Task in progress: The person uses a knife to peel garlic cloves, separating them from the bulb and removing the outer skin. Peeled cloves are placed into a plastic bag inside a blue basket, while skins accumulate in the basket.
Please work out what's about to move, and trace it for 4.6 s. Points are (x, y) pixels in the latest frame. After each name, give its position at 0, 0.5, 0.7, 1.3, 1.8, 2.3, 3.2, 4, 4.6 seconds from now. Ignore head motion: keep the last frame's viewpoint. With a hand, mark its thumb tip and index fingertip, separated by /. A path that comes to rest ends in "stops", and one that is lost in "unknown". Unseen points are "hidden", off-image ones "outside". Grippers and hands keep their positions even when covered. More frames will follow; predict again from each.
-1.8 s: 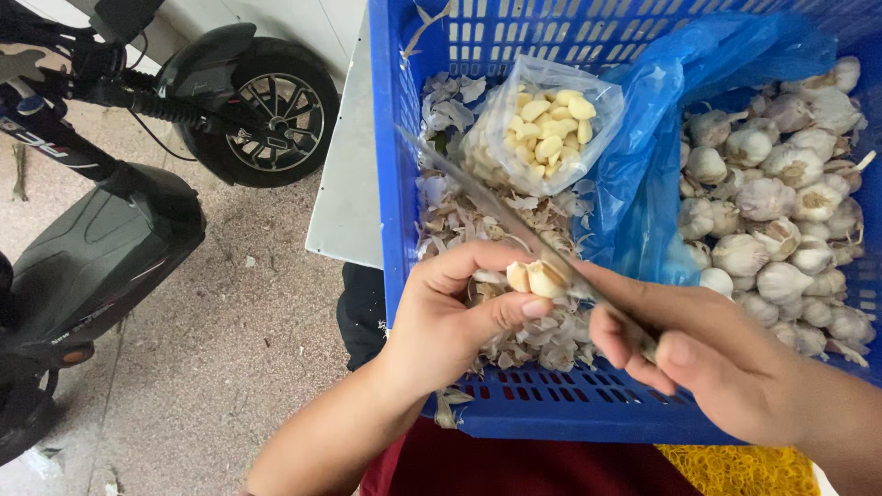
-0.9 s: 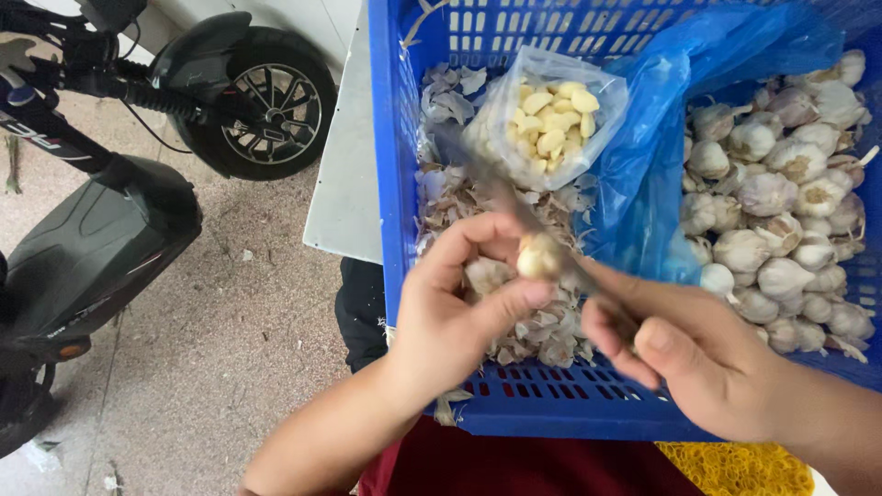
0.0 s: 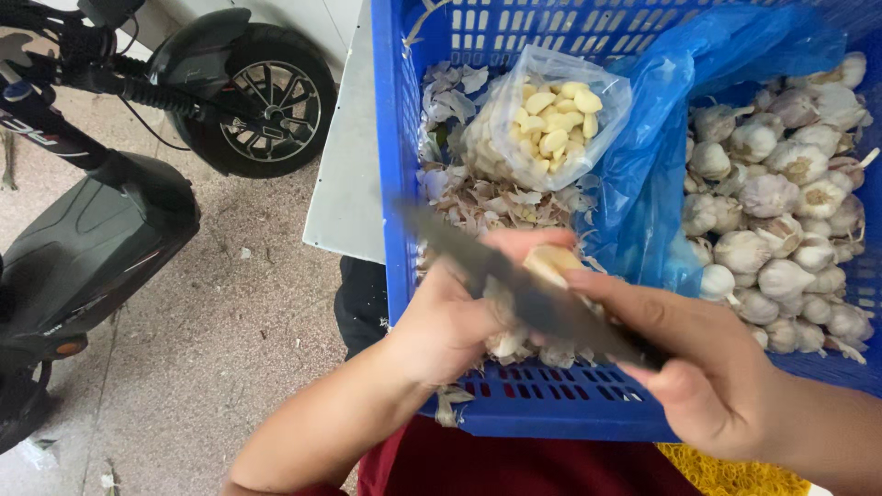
dark steel cleaver: (531, 296) (579, 213) (605, 291) (482, 332) (477, 342) (517, 269) (489, 327) (536, 260) (484, 321)
partial garlic bulb: (506, 335) (505, 295) (473, 271) hidden hidden (502, 331) hidden (468, 279) hidden
plump garlic clove: (551, 265) (563, 272) (554, 270) (534, 263) (532, 270) (548, 257) (530, 281) (508, 257) (540, 283)
left hand: (517, 303)/(557, 251) (543, 328)/(553, 252) (519, 270)/(519, 258) (522, 273)/(546, 260) (484, 293)/(520, 271) (525, 291)/(555, 238) (535, 306)/(533, 266) (516, 282)/(516, 249) (537, 317)/(542, 281)
right hand: (674, 371)/(596, 276) (683, 351)/(597, 268) (673, 366)/(602, 255) (606, 380)/(578, 261) (594, 390)/(569, 267) (664, 358)/(596, 273) (619, 385)/(581, 259) (658, 355)/(602, 256) (619, 379)/(561, 276)

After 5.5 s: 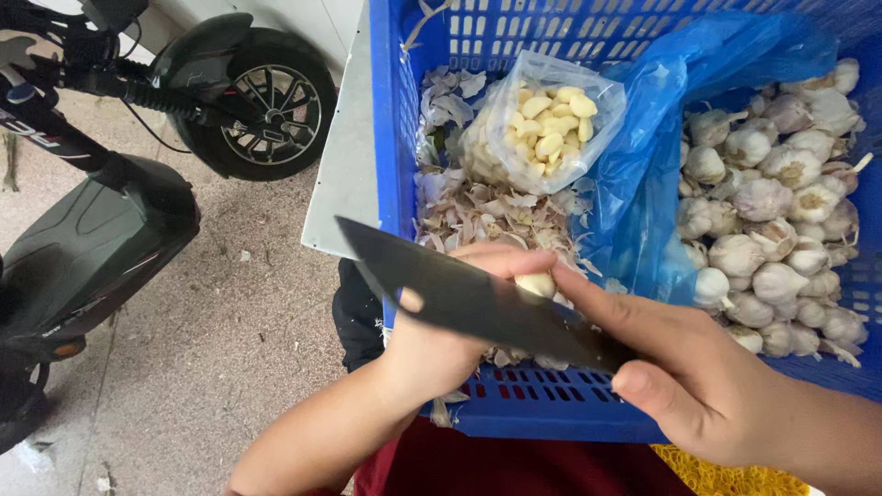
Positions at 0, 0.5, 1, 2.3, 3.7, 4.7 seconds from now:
dark steel cleaver: (482, 306) (485, 305) (484, 298) (550, 212) (731, 161) (487, 265)
partial garlic bulb: hidden hidden hidden (484, 304) hidden (500, 315)
plump garlic clove: (535, 284) (535, 276) hidden (531, 275) (548, 191) (515, 143)
left hand: (521, 288)/(548, 259) (523, 301)/(517, 265) (538, 311)/(526, 294) (521, 297)/(526, 260) (550, 218)/(551, 182) (491, 256)/(531, 195)
right hand: (628, 372)/(587, 270) (611, 374)/(568, 269) (620, 369)/(572, 281) (644, 337)/(588, 249) (801, 236)/(659, 277) (595, 336)/(549, 261)

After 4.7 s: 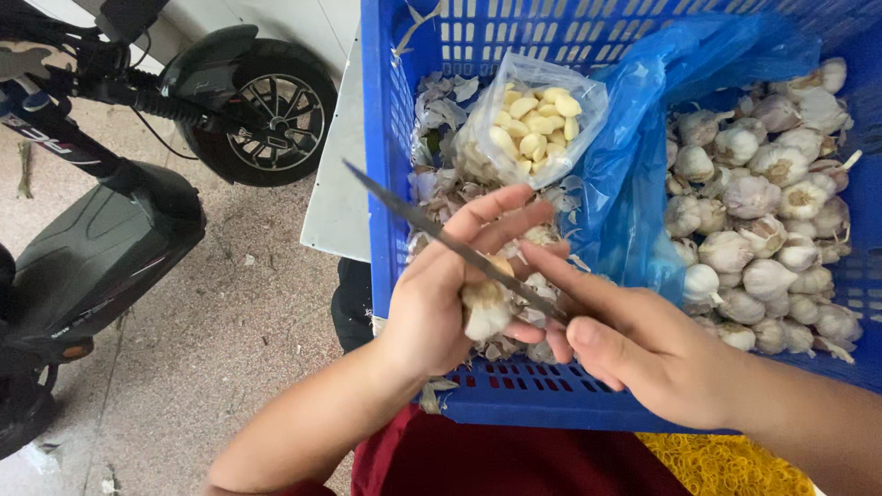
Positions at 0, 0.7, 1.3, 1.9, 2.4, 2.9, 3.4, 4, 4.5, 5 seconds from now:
dark steel cleaver: (475, 259) (540, 215) (473, 287) (517, 283) (509, 295) (503, 270) (500, 247) (471, 329) (483, 277) (623, 159)
partial garlic bulb: (487, 306) (477, 315) (476, 313) (476, 311) (473, 316) (470, 321) (451, 271) hidden hidden (474, 301)
slender garlic clove: (499, 266) (533, 276) (525, 274) (528, 300) (514, 284) (499, 267) (483, 249) (501, 255) (517, 259) (504, 246)
left hand: (477, 248)/(516, 191) (498, 254)/(525, 231) (515, 287)/(507, 267) (539, 314)/(519, 297) (508, 290)/(510, 243) (515, 311)/(505, 298) (486, 272)/(483, 226) (527, 296)/(540, 259) (517, 293)/(502, 258) (498, 258)/(508, 230)
right hand: (579, 326)/(536, 256) (628, 286)/(540, 287) (594, 365)/(559, 269) (622, 362)/(556, 292) (624, 367)/(584, 260) (607, 349)/(562, 264) (609, 334)/(562, 259) (579, 381)/(551, 279) (601, 358)/(567, 258) (685, 271)/(618, 318)

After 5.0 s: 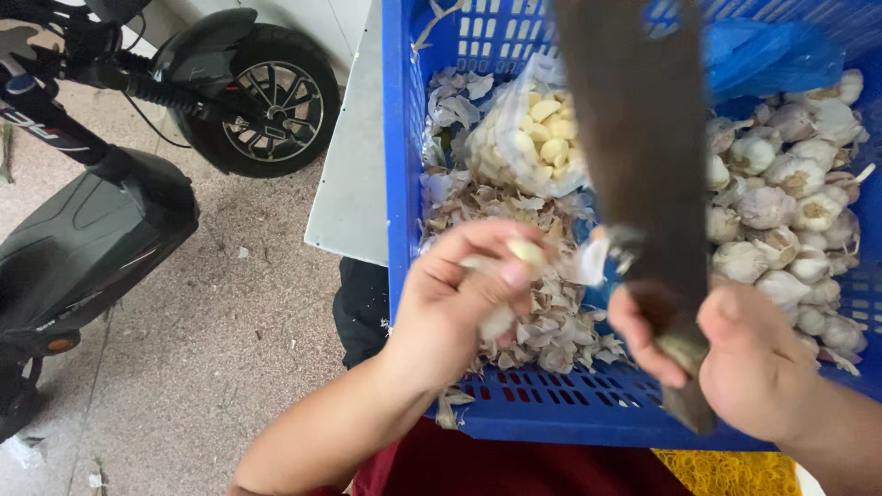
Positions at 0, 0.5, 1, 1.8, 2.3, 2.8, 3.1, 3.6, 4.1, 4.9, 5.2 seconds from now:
dark steel cleaver: (650, 165) (513, 275) (511, 288) (706, 164) (535, 265) (570, 226) (530, 242) (506, 300) (486, 339) (500, 295) (499, 315)
partial garlic bulb: (493, 310) (501, 330) (501, 338) (492, 308) (522, 167) (537, 254) (534, 256) (559, 273) (552, 294) (551, 281) (552, 285)
slender garlic clove: (526, 254) (551, 254) (551, 262) (520, 264) hidden hidden hidden hidden hidden hidden hidden
left hand: (520, 267)/(530, 237) (531, 285)/(534, 253) (529, 290)/(522, 253) (511, 272)/(528, 234) (521, 169)/(540, 118) (513, 245)/(534, 211) (520, 279)/(537, 242) (537, 322)/(537, 251) (545, 326)/(539, 264) (544, 317)/(547, 242) (537, 339)/(529, 276)
right hand: (715, 285)/(637, 328) (629, 357)/(594, 262) (640, 369)/(599, 263) (757, 274)/(668, 315) (688, 355)/(618, 272) (701, 339)/(628, 243) (655, 332)/(595, 267) (624, 377)/(596, 257) (597, 396)/(585, 275) (605, 364)/(581, 258) (607, 382)/(585, 263)

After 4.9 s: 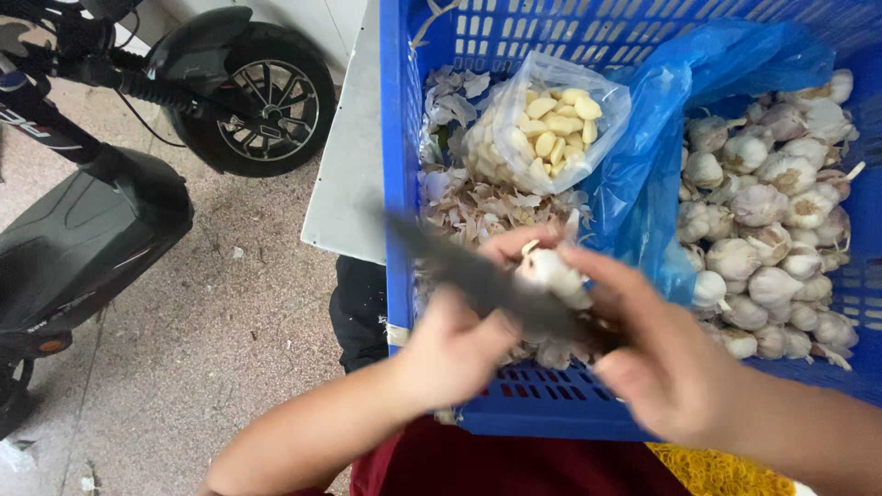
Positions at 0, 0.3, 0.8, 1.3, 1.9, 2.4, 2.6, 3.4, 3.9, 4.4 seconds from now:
dark steel cleaver: (499, 289) (498, 308) (466, 360) (462, 355) (462, 374) (456, 390) (557, 203) (706, 196) (561, 178) (553, 170)
partial garlic bulb: (550, 276) (551, 280) (532, 289) (538, 291) (546, 289) (526, 299) (530, 297) (561, 318) (580, 331) (585, 309)
left hand: (543, 311)/(547, 236) (535, 334)/(528, 270) (550, 373)/(525, 264) (550, 350)/(535, 268) (547, 353)/(537, 278) (523, 335)/(518, 282) (535, 316)/(537, 299) (525, 335)/(543, 315) (579, 358)/(567, 332) (537, 325)/(539, 263)
right hand: (603, 358)/(579, 253) (605, 376)/(584, 258) (574, 395)/(563, 269) (548, 389)/(560, 263) (556, 365)/(559, 256) (563, 359)/(555, 268) (583, 305)/(561, 308) (696, 217)/(661, 250) (605, 338)/(586, 289) (605, 327)/(586, 302)

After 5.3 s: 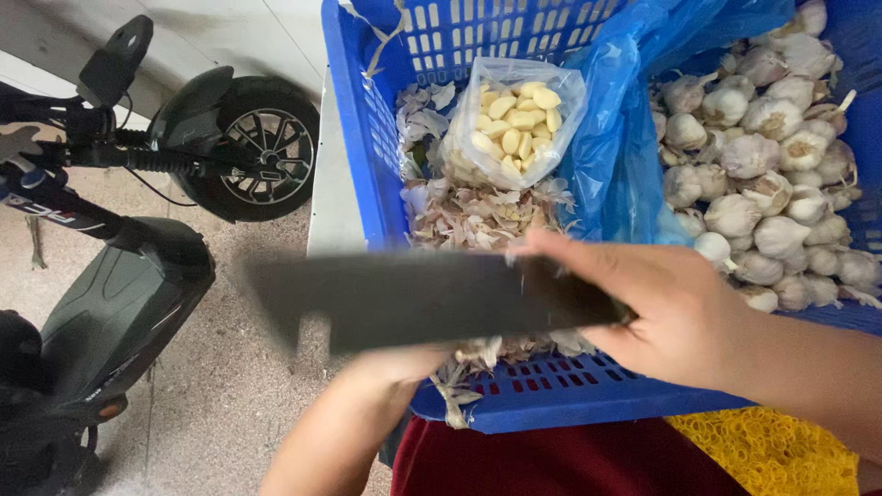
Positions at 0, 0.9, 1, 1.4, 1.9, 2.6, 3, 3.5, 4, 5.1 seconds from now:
dark steel cleaver: (448, 296) (447, 315) (448, 314) (440, 348) (447, 331) (540, 187) (520, 185) (466, 275) (441, 307) (450, 291)
partial garlic bulb: hidden (482, 252) (482, 253) hidden hidden (472, 347) (466, 323) (451, 305) hidden hidden
tan-skinned garlic clove: hidden (482, 266) (482, 265) (500, 272) (500, 281) (510, 293) (461, 250) (502, 268) (511, 283) hidden
left hand: (488, 293)/(502, 257) (468, 283)/(479, 248) (473, 278)/(476, 236) (481, 278)/(489, 264) (501, 302)/(482, 300) (489, 296)/(519, 258) (459, 260)/(489, 231) (490, 295)/(490, 262) (499, 304)/(490, 284) (509, 303)/(504, 268)
right hand: (551, 324)/(537, 239) (556, 355)/(522, 246) (553, 356)/(524, 248) (548, 374)/(510, 245) (559, 367)/(520, 275) (637, 257)/(553, 265) (616, 278)/(569, 239) (594, 326)/(544, 237) (557, 357)/(519, 252) (584, 337)/(540, 251)

